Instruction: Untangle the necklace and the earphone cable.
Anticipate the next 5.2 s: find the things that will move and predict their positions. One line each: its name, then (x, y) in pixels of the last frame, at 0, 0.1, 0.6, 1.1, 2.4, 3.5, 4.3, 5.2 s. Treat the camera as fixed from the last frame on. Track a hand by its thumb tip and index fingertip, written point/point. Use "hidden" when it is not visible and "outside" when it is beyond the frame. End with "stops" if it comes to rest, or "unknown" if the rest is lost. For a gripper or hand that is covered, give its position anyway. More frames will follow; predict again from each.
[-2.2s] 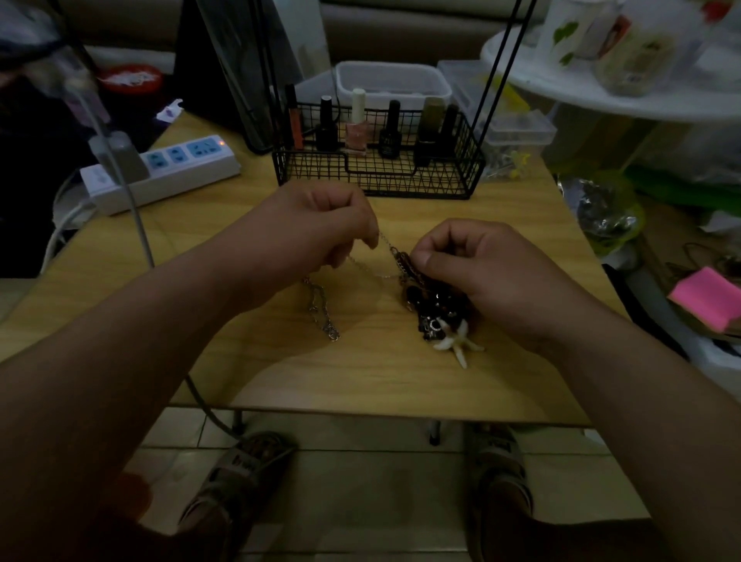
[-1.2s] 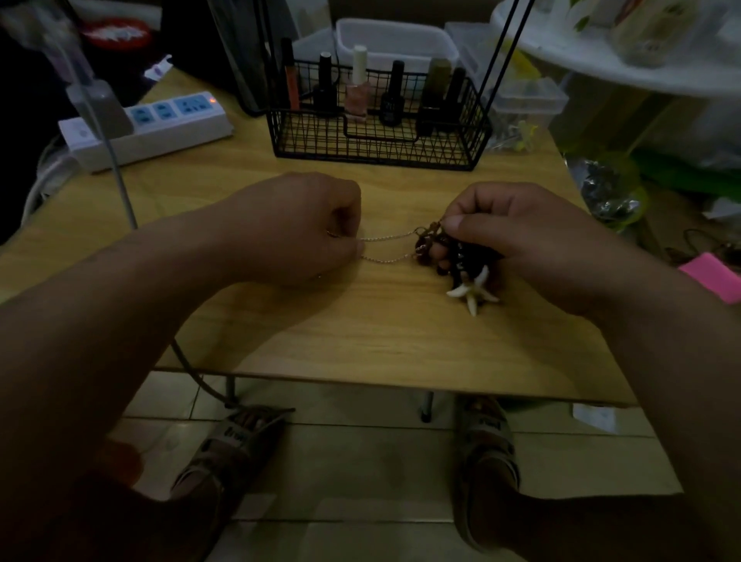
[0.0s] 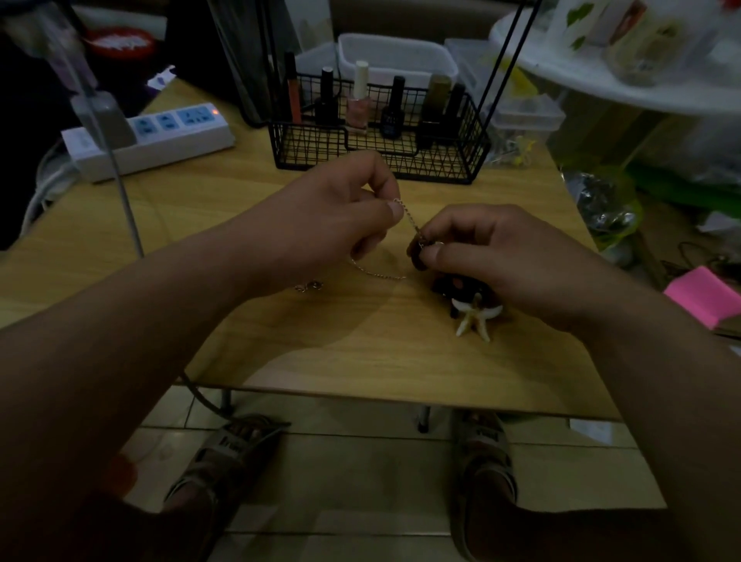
tangled bunch of necklaces with black cords, metal chain and starfish pendant: (454, 285) (455, 287) (452, 290) (448, 290) (429, 266) (416, 278) stops
left hand: (397, 212)/(392, 216) (390, 210)/(388, 216) (403, 222)/(402, 240) (410, 215)/(399, 234) (390, 196)/(383, 229) (390, 171)/(383, 206) (394, 226)/(395, 212) (389, 195)/(398, 195)
right hand: (423, 253)/(410, 249) (425, 252)/(414, 252) (432, 257)/(437, 250) (430, 252)/(429, 251) (444, 214)/(439, 246) (413, 253)/(412, 255) (452, 235)/(441, 219) (415, 248)/(408, 242)

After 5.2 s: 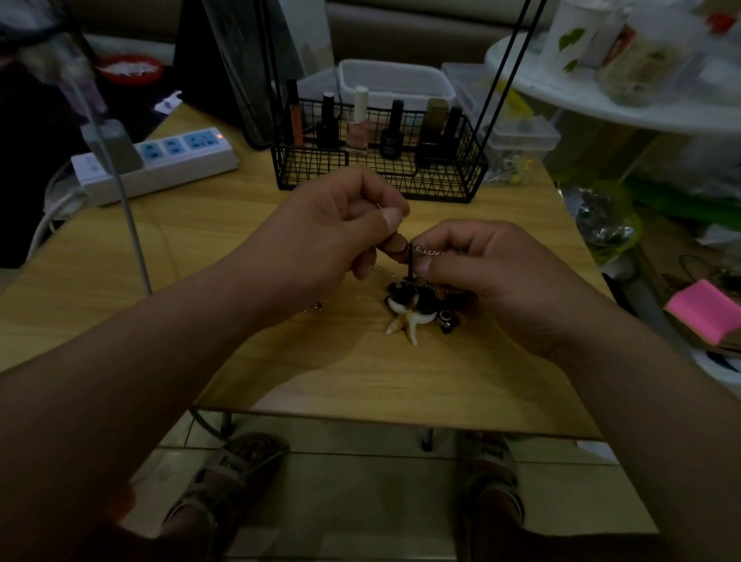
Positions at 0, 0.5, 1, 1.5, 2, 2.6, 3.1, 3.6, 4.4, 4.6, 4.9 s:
tangled bunch of necklaces with black cords, metal chain and starfish pendant: (416, 298) (412, 298) (408, 297) (408, 297) (409, 296) (407, 297) (406, 296) (400, 290) (401, 292) (404, 290) (407, 289)
left hand: (389, 217)/(397, 217) (388, 216)/(399, 212) (390, 217)/(400, 211) (391, 216)/(398, 214) (388, 236)/(409, 227) (385, 221)/(390, 227) (399, 216)/(390, 235) (329, 208)/(343, 232) (373, 274)/(369, 276) (368, 246)/(364, 255) (365, 225)/(381, 223)
right hand: (415, 268)/(407, 263) (410, 272)/(400, 265) (411, 258)/(404, 269) (412, 261)/(409, 270) (428, 242)/(417, 251) (430, 237)/(419, 250) (433, 237)/(420, 251) (451, 234)/(440, 246) (416, 288)/(417, 283) (423, 277)/(426, 280) (436, 250)/(434, 252)

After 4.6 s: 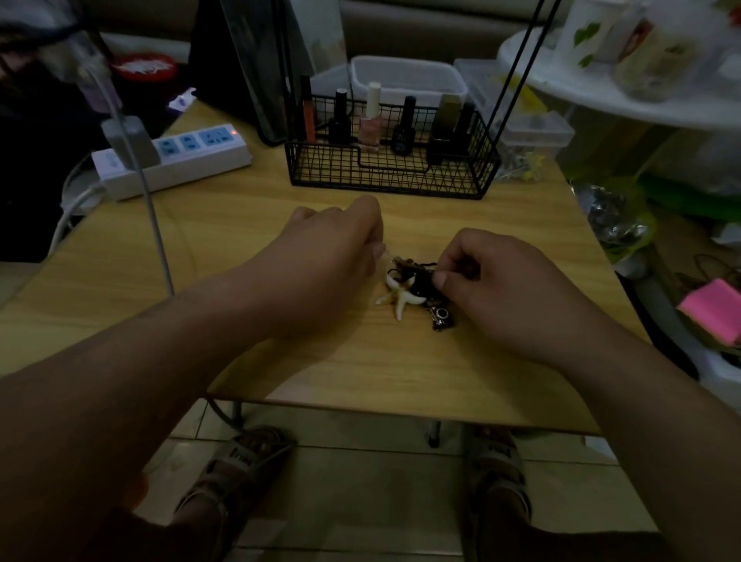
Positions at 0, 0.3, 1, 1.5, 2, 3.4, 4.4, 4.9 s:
tangled bunch of necklaces with black cords, metal chain and starfish pendant: (416, 285) (419, 284) (416, 275) (415, 267) (405, 268) (440, 283) (444, 271) (451, 302)
left hand: (380, 241)/(377, 250) (378, 221)/(394, 218) (388, 238)/(384, 248) (413, 191)/(413, 211) (415, 181)/(410, 192) (383, 169)/(378, 200) (397, 232)/(387, 251) (393, 210)/(385, 217)
right hand: (435, 272)/(438, 276) (449, 246)/(446, 248) (482, 202)/(477, 189) (465, 195)/(452, 174) (466, 198)/(448, 185) (434, 245)/(431, 243) (472, 205)/(458, 217) (443, 257)/(425, 255)

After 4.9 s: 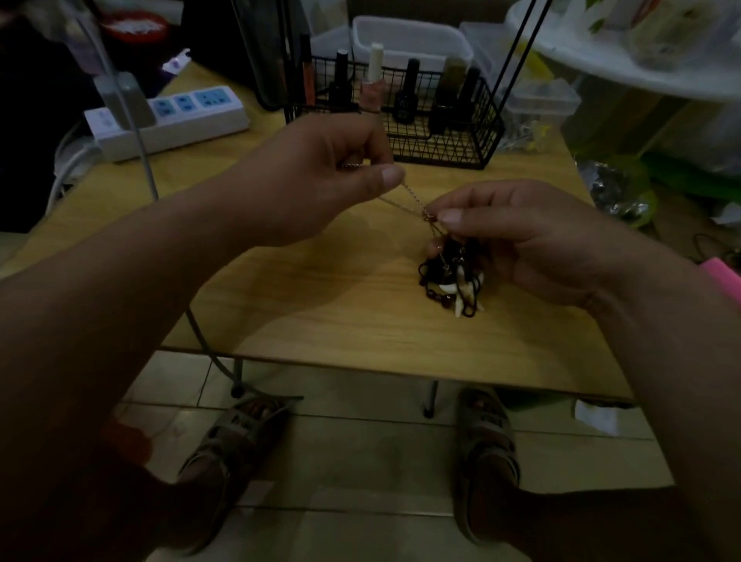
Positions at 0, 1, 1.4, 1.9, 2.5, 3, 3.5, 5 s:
tangled bunch of necklaces with black cords, metal chain and starfish pendant: (450, 267) (465, 246) (454, 242) (425, 252) (490, 229) (501, 225) (476, 231) (454, 195)
left hand: (395, 171)/(386, 180) (407, 231)/(385, 239) (410, 138)/(419, 194) (417, 180)/(412, 194) (384, 143)/(376, 185) (347, 226)/(342, 222) (443, 228)/(446, 218) (421, 167)/(421, 179)
right hand: (444, 222)/(426, 220) (482, 153)/(474, 163) (448, 188)/(445, 164) (437, 196)/(430, 177) (473, 203)/(460, 208) (491, 201)/(471, 203) (466, 217)/(447, 205) (517, 171)/(516, 174)

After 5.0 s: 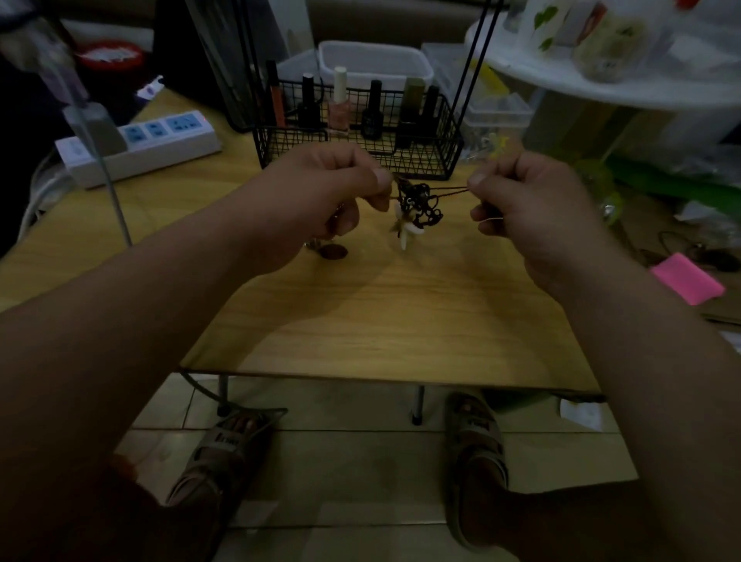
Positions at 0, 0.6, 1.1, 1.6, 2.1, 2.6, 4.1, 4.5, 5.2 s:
tangled bunch of necklaces with black cords, metal chain and starfish pendant: (415, 206) (399, 229) (427, 226) (415, 226) (433, 193) (445, 205) (426, 216) (417, 223) (398, 247)
left hand: (380, 182)/(381, 193) (383, 179)/(380, 194) (402, 227)/(397, 226) (377, 186)/(382, 205) (380, 171)/(378, 176) (345, 207)/(356, 220) (403, 232)/(401, 229) (380, 202)/(379, 210) (388, 188)/(387, 196)
right hand: (472, 182)/(471, 185) (409, 218)/(397, 216) (429, 180)/(417, 200) (449, 222)/(435, 213) (468, 147)/(462, 132) (481, 151)/(460, 148) (468, 152)/(460, 152) (463, 183)/(463, 191) (395, 201)/(391, 207)

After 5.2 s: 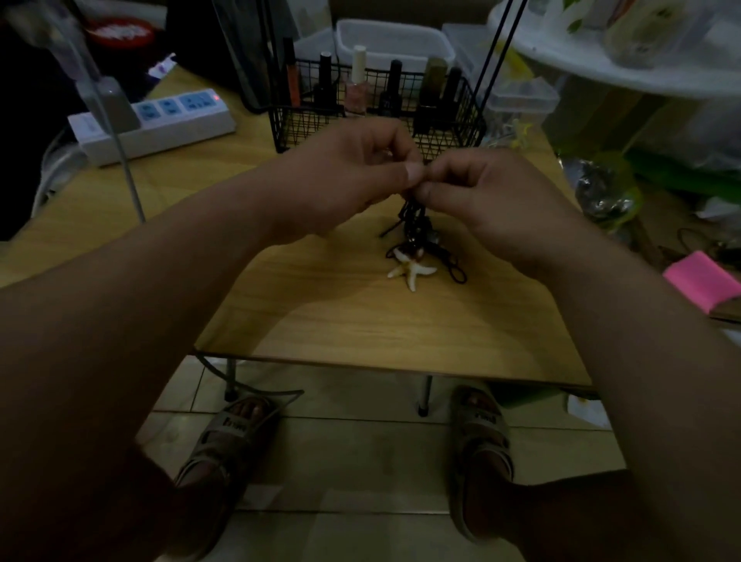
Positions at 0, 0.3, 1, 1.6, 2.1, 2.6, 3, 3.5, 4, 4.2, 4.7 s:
tangled bunch of necklaces with black cords, metal chain and starfish pendant: (418, 234) (427, 229) (432, 227) (423, 235) (430, 230) (417, 206) (413, 215) (419, 216) (417, 226) stops
left hand: (410, 172)/(409, 180) (407, 189)/(409, 184) (409, 204)/(420, 179) (396, 200)/(408, 186) (405, 175)/(417, 159) (406, 158)/(396, 175) (401, 180)/(400, 181) (393, 180)/(394, 190) (407, 182)/(402, 189) (401, 193)/(394, 193) (396, 182)/(388, 176)
right hand: (416, 186)/(411, 192) (443, 161)/(440, 172) (448, 153)/(461, 159) (453, 142)/(460, 158) (445, 153)/(452, 165) (427, 174)/(432, 184) (425, 180)/(425, 186) (441, 174)/(437, 186) (425, 193)/(426, 200) (431, 190)/(431, 196) (414, 195)/(413, 194)

